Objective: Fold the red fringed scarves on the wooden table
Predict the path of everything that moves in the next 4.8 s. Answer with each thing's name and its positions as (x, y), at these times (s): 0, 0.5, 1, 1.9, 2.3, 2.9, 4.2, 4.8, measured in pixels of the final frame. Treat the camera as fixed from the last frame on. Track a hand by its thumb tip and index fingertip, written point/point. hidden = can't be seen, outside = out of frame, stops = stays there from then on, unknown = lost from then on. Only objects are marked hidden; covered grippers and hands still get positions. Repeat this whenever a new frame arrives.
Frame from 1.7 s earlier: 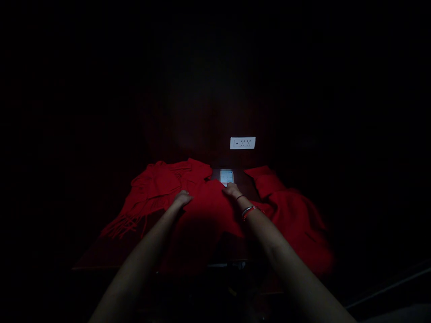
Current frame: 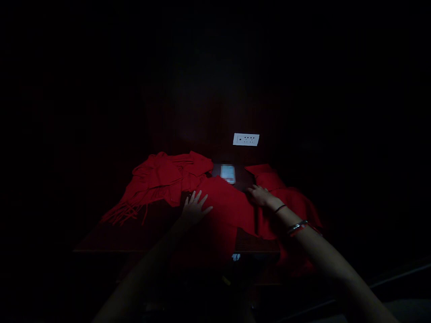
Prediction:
red fringed scarf: (224, 211) (215, 210) (212, 210) (218, 206) (218, 208) (224, 207) (224, 202) (223, 208)
smartphone with lit screen: (228, 174) (228, 174) (228, 174) (228, 174) (228, 174) (227, 171) (237, 171) (237, 171)
left hand: (211, 208)/(207, 196) (205, 188)/(204, 180) (204, 198)/(204, 190) (199, 191)/(201, 182) (201, 189)/(200, 183) (217, 185)/(215, 178) (211, 178)/(211, 177) (216, 193)/(218, 186)
right hand: (250, 198)/(245, 190) (224, 210)/(221, 200) (220, 204)/(219, 194) (219, 181)/(218, 179) (233, 189)/(233, 182) (224, 175)/(236, 170) unknown

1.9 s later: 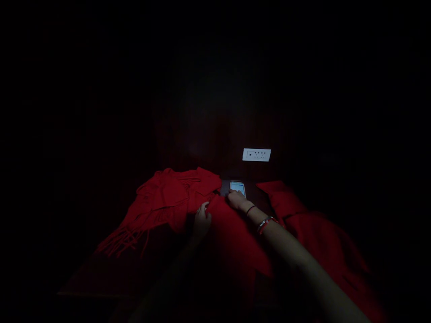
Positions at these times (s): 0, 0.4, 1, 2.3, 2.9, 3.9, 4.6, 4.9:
red fringed scarf: (228, 231) (229, 234) (235, 232) (235, 227) (234, 234) (235, 233) (233, 241) (230, 245)
smartphone with lit screen: (238, 188) (238, 188) (237, 189) (248, 189) stops
left hand: (207, 214)/(208, 202) (209, 211)/(208, 204) (226, 206)/(224, 198) (219, 197)/(219, 195) (225, 215)/(227, 207) (226, 216)/(229, 206) (209, 233)/(207, 225) (212, 248)/(209, 231)
right hand: (228, 201)/(227, 198) (245, 211)/(244, 202) (233, 194)/(247, 188) unknown

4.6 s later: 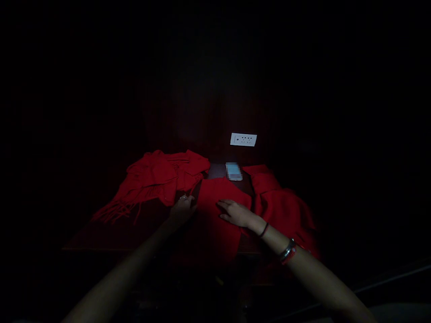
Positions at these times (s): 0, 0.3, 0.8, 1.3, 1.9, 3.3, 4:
left hand: (195, 206)/(195, 200) (198, 218)/(196, 204) (200, 211)/(198, 201) (199, 207)/(197, 201) (197, 206)/(201, 201) (198, 215)/(203, 209) (208, 209)/(208, 198)
right hand: (222, 216)/(218, 204) (224, 216)/(222, 216) (226, 208)/(223, 206) (225, 205)/(223, 204) (228, 202)/(225, 201) unknown

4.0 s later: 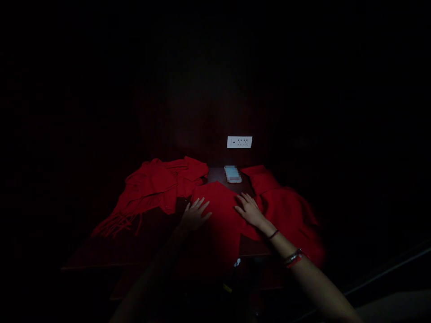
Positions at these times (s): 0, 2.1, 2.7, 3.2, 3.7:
red fringed scarf: (220, 215) (214, 218) (211, 202) (215, 178) (215, 173)
left hand: (210, 213)/(209, 202) (208, 198)/(206, 197) (213, 174)/(212, 160) (217, 152)/(217, 135) (202, 158)/(199, 144)
right hand: (235, 207)/(237, 196) (234, 214)/(234, 209) (231, 190)/(229, 193) (227, 177)/(224, 173) (238, 154)/(242, 152)

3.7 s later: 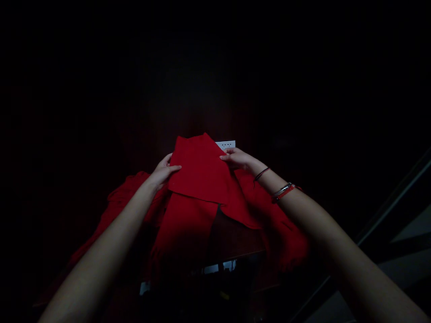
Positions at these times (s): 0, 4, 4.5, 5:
red fringed scarf: (199, 179) (191, 219) (191, 217) (204, 211)
left hand: (184, 166)/(181, 153) (128, 235)/(123, 230) (110, 216)/(107, 210) (208, 194)/(205, 194)
right hand: (219, 159)/(222, 157) (236, 192)/(233, 189) (235, 197)/(232, 193) (230, 194)/(230, 191)

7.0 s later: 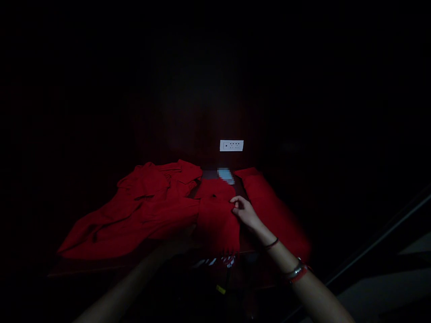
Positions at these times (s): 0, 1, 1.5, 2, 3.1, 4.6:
red fringed scarf: (199, 215) (201, 211) (205, 206) (203, 204) (204, 212) (201, 214)
right hand: (233, 213)/(229, 206) (229, 214)/(224, 197) (234, 196)/(228, 194) (235, 193)/(228, 194) (220, 206)/(219, 193) (232, 213)/(225, 209)

